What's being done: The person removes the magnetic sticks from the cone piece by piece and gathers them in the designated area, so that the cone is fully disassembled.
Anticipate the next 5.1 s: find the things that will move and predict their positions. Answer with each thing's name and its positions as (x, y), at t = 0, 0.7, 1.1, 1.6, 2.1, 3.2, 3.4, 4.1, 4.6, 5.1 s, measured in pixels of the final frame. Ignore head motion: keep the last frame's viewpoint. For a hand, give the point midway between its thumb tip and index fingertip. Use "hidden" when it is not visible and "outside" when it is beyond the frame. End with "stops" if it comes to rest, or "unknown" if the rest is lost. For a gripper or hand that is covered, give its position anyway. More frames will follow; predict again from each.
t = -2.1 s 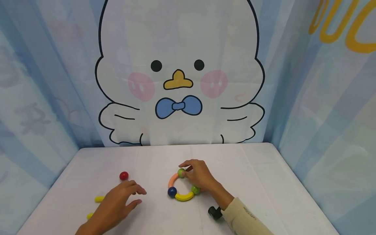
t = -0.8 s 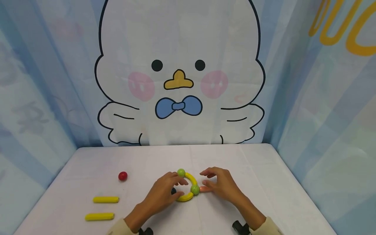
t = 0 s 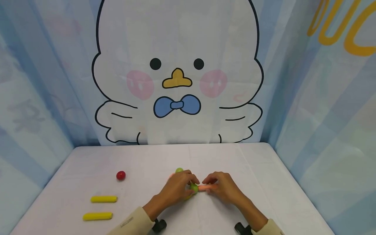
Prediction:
straight orange magnetic stick: (207, 188) (207, 189) (207, 189) (208, 190) (219, 185) (246, 177) (247, 177) stops
right hand: (206, 186) (205, 189) (205, 189) (207, 188) (218, 184) (244, 176) (246, 176) (245, 173) (233, 170) (216, 171)

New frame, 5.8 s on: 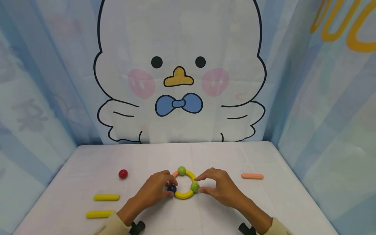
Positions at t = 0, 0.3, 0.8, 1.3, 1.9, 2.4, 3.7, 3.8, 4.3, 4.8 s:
curved yellow magnetic stick: (184, 195) (184, 195) (183, 195) (182, 196) (182, 196) (183, 197) (189, 198) (190, 198) (196, 199) (202, 199)
dark blue magnetic ball: (172, 189) (172, 189) (171, 188) (172, 189) (172, 189) (170, 187) (166, 184) (165, 183) (163, 179) (161, 177)
left hand: (177, 191) (177, 191) (177, 191) (177, 190) (177, 190) (175, 189) (171, 185) (170, 185) (168, 181) (166, 178)
right hand: (198, 184) (190, 189) (182, 194) (181, 195) (181, 195) (182, 195) (192, 184) (192, 184) (195, 183) (196, 182)

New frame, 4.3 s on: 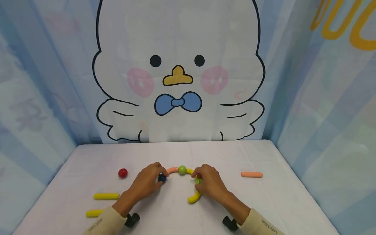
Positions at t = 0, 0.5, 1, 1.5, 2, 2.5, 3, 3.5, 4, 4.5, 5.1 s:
curved yellow magnetic stick: (195, 198) (201, 198) (206, 196) (206, 194) (206, 194) (205, 193) (205, 193) (207, 195) (219, 192) (233, 189) (244, 192)
dark blue magnetic ball: (162, 178) (161, 176) (160, 174) (160, 174) (159, 173) (159, 173) (159, 173) (159, 173) (159, 173) (160, 172) (163, 168)
left hand: (167, 180) (165, 177) (164, 174) (168, 174) (188, 177) (202, 178) (203, 179) (202, 179) (201, 179) (201, 182) (200, 185)
right hand: (195, 182) (196, 181) (196, 180) (198, 178) (206, 181) (205, 185) (204, 187) (206, 188) (218, 185) (232, 183) (243, 184)

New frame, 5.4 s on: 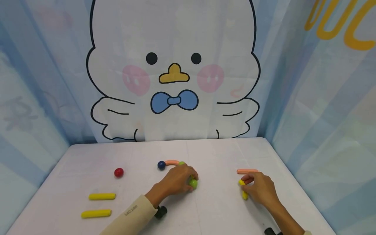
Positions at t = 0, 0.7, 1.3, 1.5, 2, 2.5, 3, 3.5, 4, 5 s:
green magnetic ball: (193, 184) (191, 187) (191, 187) (190, 187) (189, 187) (187, 185) (186, 185) (186, 186) (185, 185) (166, 184)
dark blue magnetic ball: (162, 165) (164, 163) (164, 163) (164, 163) (169, 159) stops
curved orange magnetic stick: (172, 163) (175, 162) (175, 162) (176, 162) (179, 160) stops
left hand: (196, 184) (195, 189) (195, 186) (194, 186) (192, 186) (190, 185) (190, 185) (190, 185) (189, 184) (171, 184)
right hand: (242, 183) (242, 183) (240, 179) (238, 177) (226, 173) (210, 172) (197, 169) (192, 168) stops

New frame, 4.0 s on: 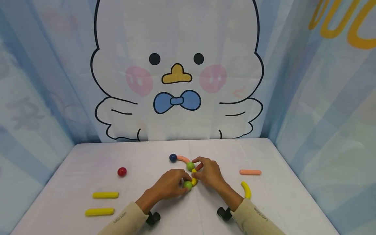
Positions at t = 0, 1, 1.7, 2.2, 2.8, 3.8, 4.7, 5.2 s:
green magnetic ball: (187, 185) (169, 184) (147, 179) (128, 172) (112, 170) (108, 173) stops
left hand: (191, 184) (173, 184) (151, 180) (133, 173) (116, 171) (113, 173) (139, 165) (166, 169)

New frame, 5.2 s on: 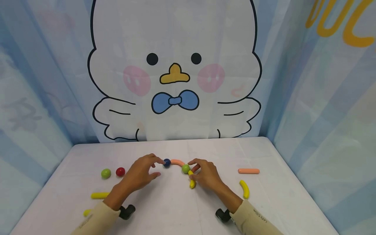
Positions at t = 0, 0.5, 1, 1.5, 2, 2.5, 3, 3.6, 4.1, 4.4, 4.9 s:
curved yellow magnetic stick: (192, 180) (192, 180) (191, 180) (192, 182) (197, 183) (211, 183) (225, 185) (234, 188) (234, 190) (234, 190) (235, 194)
green magnetic ball: (186, 169) (184, 170) (185, 169) (185, 170) (184, 170) (184, 171) (183, 172) (183, 173) (183, 174) stops
left hand: (164, 169) (181, 169) (187, 169) (186, 169) (187, 169) (186, 170) (186, 171) (187, 172) (187, 174) stops
right hand: (190, 170) (190, 172) (190, 174) (191, 176) (196, 177) (210, 177) (224, 179) (232, 182) stops

